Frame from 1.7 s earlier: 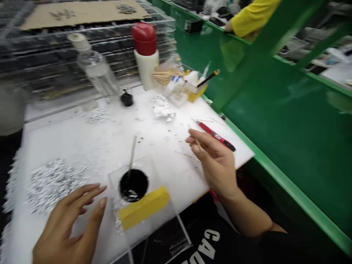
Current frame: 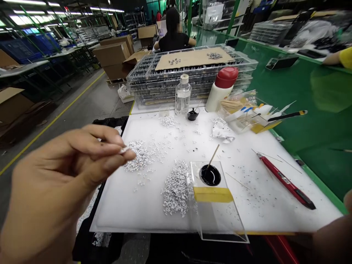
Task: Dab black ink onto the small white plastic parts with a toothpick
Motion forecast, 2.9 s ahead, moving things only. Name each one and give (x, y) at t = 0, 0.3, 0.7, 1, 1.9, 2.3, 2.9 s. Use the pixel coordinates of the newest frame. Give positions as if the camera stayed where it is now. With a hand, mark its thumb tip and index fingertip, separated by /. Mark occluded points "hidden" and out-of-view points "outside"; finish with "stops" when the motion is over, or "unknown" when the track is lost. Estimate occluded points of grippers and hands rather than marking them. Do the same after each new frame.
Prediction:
wooden toothpick with inked tip: hidden (261, 126) (216, 112) (220, 125) (244, 173) hidden hidden
small white plastic part: (125, 150) (179, 111) (202, 114) (204, 126) (205, 201) (198, 192) (207, 189)
left hand: (131, 151)/(114, 154) (177, 117)/(170, 115) (207, 116)/(189, 107) (208, 129)/(203, 121) (191, 190)/(197, 195) (190, 187)/(194, 192) (195, 184)/(202, 187)

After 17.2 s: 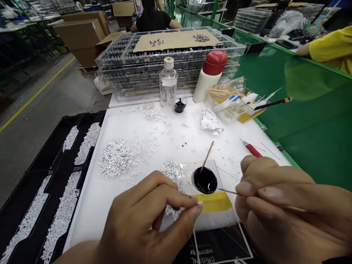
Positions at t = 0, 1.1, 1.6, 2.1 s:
wooden toothpick with inked tip: hidden (232, 191) (235, 201) (238, 211)
left hand: (186, 203)/(190, 212) (187, 193)/(192, 200) stops

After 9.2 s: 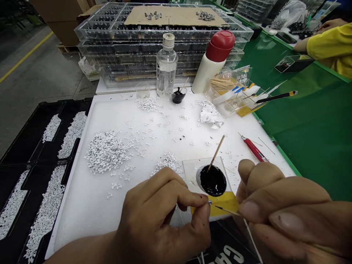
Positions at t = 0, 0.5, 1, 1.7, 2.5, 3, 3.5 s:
wooden toothpick with inked tip: (247, 218) hidden hidden (262, 230) (261, 229) (257, 224) (262, 204)
left hand: (191, 194)/(198, 205) (193, 196)/(200, 207) (197, 199)/(203, 211) (193, 198)/(197, 210) (192, 193)/(197, 207) stops

